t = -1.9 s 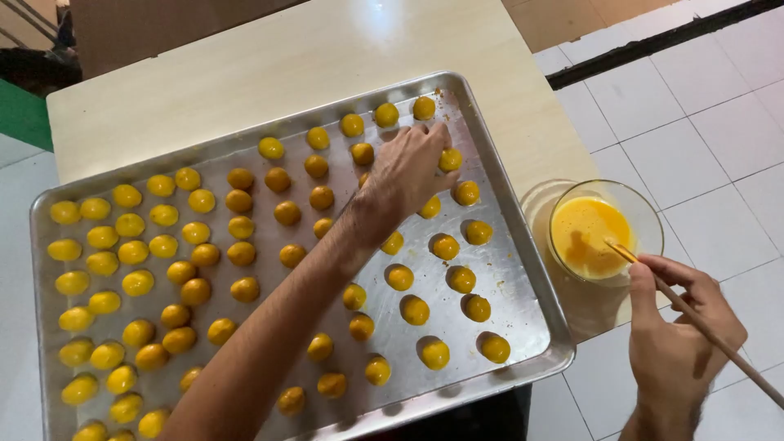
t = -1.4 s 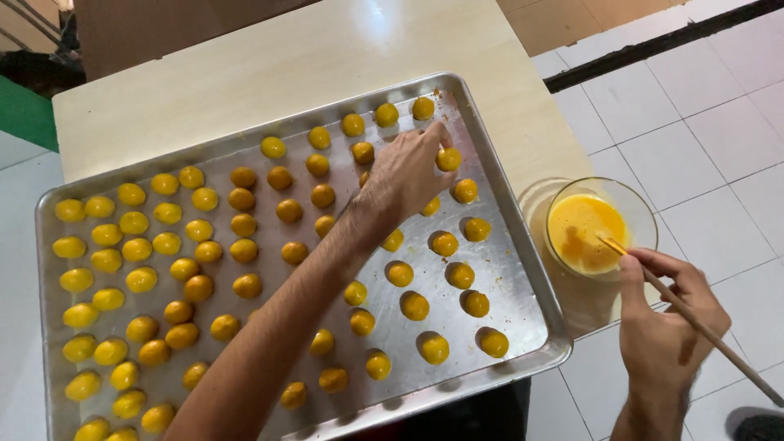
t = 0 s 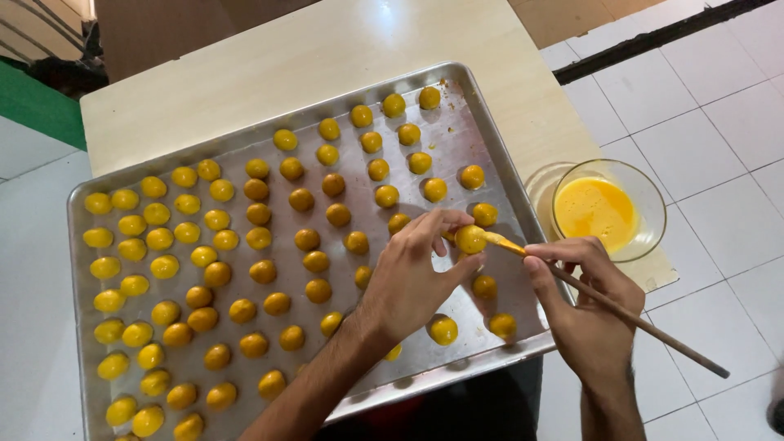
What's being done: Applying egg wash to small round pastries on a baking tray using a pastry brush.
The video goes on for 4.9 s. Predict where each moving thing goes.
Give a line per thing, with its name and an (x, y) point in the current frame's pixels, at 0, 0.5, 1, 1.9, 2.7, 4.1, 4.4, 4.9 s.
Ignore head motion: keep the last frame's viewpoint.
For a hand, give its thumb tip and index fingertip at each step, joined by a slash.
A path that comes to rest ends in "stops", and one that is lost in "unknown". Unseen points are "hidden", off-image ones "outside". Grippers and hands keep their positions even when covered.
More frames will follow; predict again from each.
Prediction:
wooden-handled pastry brush: (606, 303) (621, 302) (615, 281) (601, 301) (628, 265) (597, 298) (595, 297) (588, 321)
small round yellow pastry: (470, 239) (469, 252) (473, 247) (471, 251) (470, 255) (464, 256) (466, 250) (467, 247)
left hand: (482, 259)/(471, 226) (480, 274)/(474, 239) (481, 266)/(474, 225) (479, 271)/(472, 234) (476, 272)/(472, 240) (475, 274)/(459, 230) (463, 262)/(456, 226) (464, 258)/(463, 233)
right hand: (530, 258)/(530, 253) (543, 262)/(542, 258) (534, 250)/(531, 253) (515, 269)/(514, 258) (532, 251)/(527, 243) (518, 270)/(516, 260) (522, 265)/(518, 255) (520, 287)/(520, 277)

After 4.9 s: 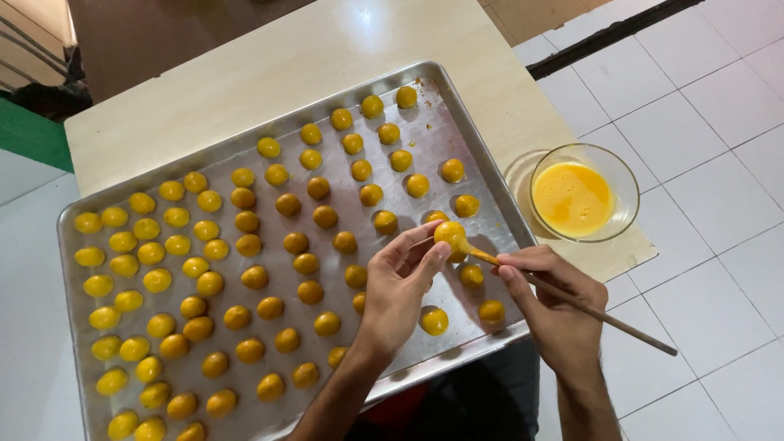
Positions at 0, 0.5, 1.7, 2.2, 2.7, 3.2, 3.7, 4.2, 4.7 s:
wooden-handled pastry brush: (567, 298) (564, 295) (564, 301) (574, 309) (596, 323) (586, 333) (574, 326) (570, 331) (638, 245)
small round yellow pastry: (450, 236) (448, 231) (455, 236) (461, 238) (462, 237) (457, 236) (455, 234) (455, 233) (466, 227)
left hand: (447, 246)/(445, 223) (444, 242)/(442, 219) (450, 247)/(445, 235) (459, 251)/(452, 238) (459, 248)/(452, 234) (447, 245)/(448, 238) (441, 240)/(450, 242) (442, 238)/(453, 243) (453, 231)/(463, 234)
right hand: (502, 271)/(501, 261) (497, 270)/(494, 252) (505, 279)/(506, 262) (515, 276)/(514, 261) (528, 271)/(528, 261) (502, 281)/(504, 270) (503, 278)/(508, 264) (497, 296)/(497, 282) (576, 224)/(576, 211)

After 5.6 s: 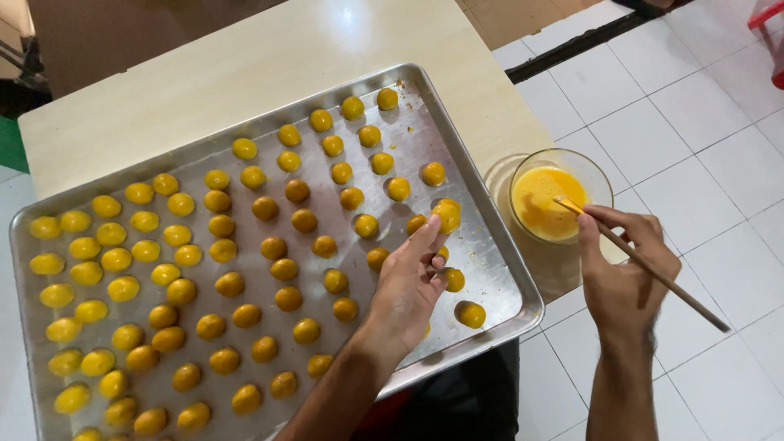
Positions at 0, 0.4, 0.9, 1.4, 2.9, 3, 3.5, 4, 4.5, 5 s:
wooden-handled pastry brush: (639, 261) (644, 254) (570, 297) (565, 308) (569, 312) (578, 308) (593, 293) (577, 306) (561, 312) (560, 327)
small round yellow pastry: (446, 216) (447, 216) (462, 218) (464, 221) (462, 222) (464, 221) stops
left hand: (436, 222)/(442, 220) (438, 222)/(446, 221) (456, 217)/(456, 222) (454, 223)/(461, 225) (455, 222)/(457, 225) (456, 223)/(458, 224) (460, 226)/(475, 226) (462, 225)/(473, 227) (465, 228)/(471, 229) (457, 222)/(471, 226)
right hand: (585, 218)/(588, 209) (591, 209)/(589, 213) (515, 251)/(517, 243) (505, 263)/(507, 256) (510, 266)/(508, 262) (521, 261)/(521, 252) (546, 251)/(535, 246) (524, 259)/(523, 250) (507, 259)/(506, 252) (501, 274)/(503, 266)

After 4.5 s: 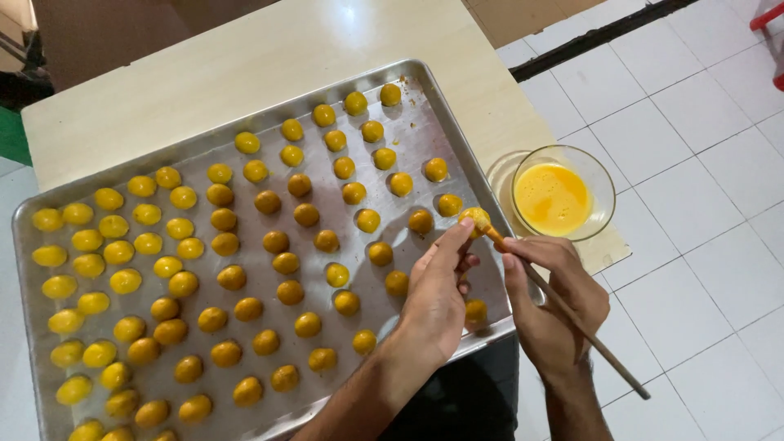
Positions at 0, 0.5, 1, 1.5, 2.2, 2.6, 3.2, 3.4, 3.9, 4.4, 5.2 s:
wooden-handled pastry brush: (561, 306) (559, 321) (559, 329) (546, 327) (550, 331) (600, 303) (612, 275) (621, 288) (606, 282) (609, 280) (615, 294)
small round yellow pastry: (474, 222) (469, 220) (473, 221) (468, 222) (468, 222) (475, 231) (472, 245) (471, 247) (469, 252) (469, 253) (461, 247)
left hand: (465, 223)/(472, 225) (458, 217)/(471, 222) (461, 221)/(468, 233) (452, 221)/(459, 235) (453, 223)/(459, 235) (458, 234)/(473, 230) (461, 251)/(450, 232) (464, 255)/(446, 236) (471, 271)/(446, 237) (472, 267)/(444, 236) (464, 266)/(448, 232)
right hand: (507, 254)/(506, 246) (501, 269)/(504, 261) (506, 277)/(509, 274) (490, 274)/(491, 269) (498, 281)/(495, 273) (540, 266)/(534, 256) (551, 241)/(539, 244) (561, 248)/(549, 249) (537, 254)/(529, 250) (523, 249)/(519, 246) (540, 260)/(535, 250)

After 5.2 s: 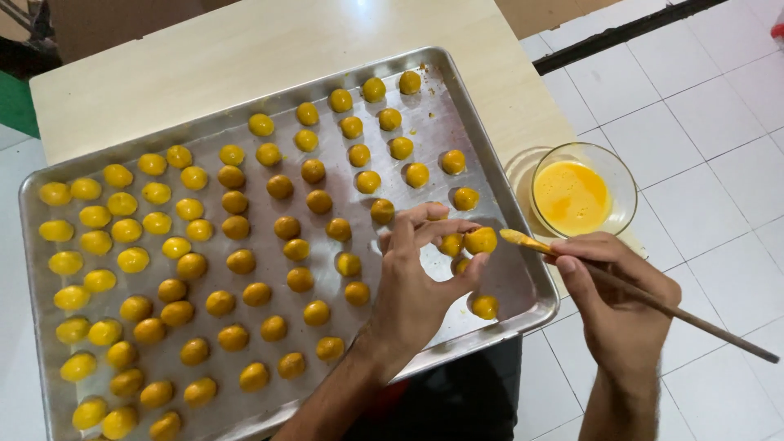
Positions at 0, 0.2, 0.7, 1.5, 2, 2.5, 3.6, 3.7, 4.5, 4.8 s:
wooden-handled pastry brush: (639, 295) (610, 292) (604, 320) (589, 323) (607, 282) (614, 281) (618, 214) (614, 210) (589, 197) (587, 199)
small round yellow pastry: (480, 240) (479, 237) (477, 226) (474, 226) (473, 222) (469, 221) (442, 131) (441, 130) (437, 125) (437, 125)
left hand: (481, 260)/(467, 225) (480, 252)/(443, 219) (471, 235)/(445, 212) (470, 236)/(442, 215) (471, 230)/(445, 210) (465, 229)/(440, 210) (436, 128)/(431, 115) (436, 127)/(428, 114) (420, 95)/(429, 95) (416, 102)/(397, 65)
right hand: (562, 257)/(557, 247) (547, 262)/(543, 251) (533, 279)/(537, 264) (522, 264)/(522, 259) (543, 241)/(538, 234) (553, 237)/(546, 233) (559, 179)/(559, 173) (560, 177)/(560, 174) (531, 163)/(531, 160) (533, 167)/(532, 164)

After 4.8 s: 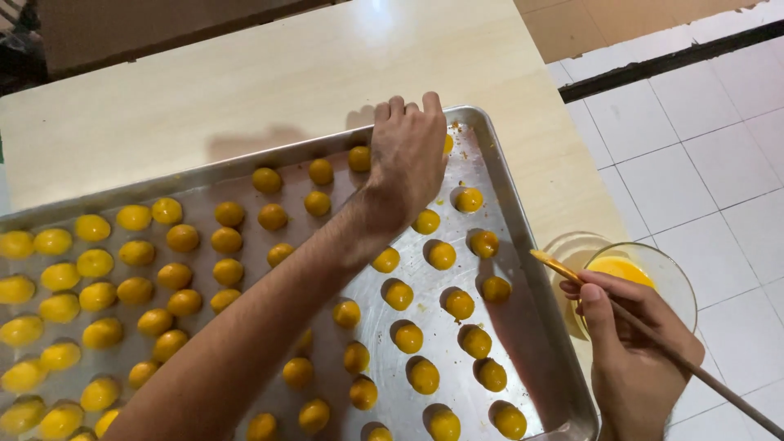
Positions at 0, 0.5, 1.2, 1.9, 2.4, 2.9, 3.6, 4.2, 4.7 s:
wooden-handled pastry brush: (658, 339) (674, 355) (727, 393) outside outside (714, 379) (724, 412) (726, 424) (719, 424)
small round yellow pastry: (446, 143) (449, 148) (455, 154) (429, 203) (436, 251) (458, 345) (481, 382) (497, 368) (493, 356)
left hand: (444, 160)/(428, 119) (437, 150)/(437, 118) (464, 168)/(450, 146) (439, 220)/(427, 196) (452, 269)/(436, 247) (468, 370)/(457, 338) (497, 407)/(486, 363) (510, 394)/(497, 352) (508, 382)/(492, 346)
right hand: (590, 282)/(587, 275) (606, 295)/(604, 287) (658, 324)/(655, 310) (671, 358)/(669, 340) (684, 360)/(687, 345) (643, 342)/(640, 331) (666, 356)/(668, 341) (685, 368)/(677, 347) (679, 367)/(676, 348)

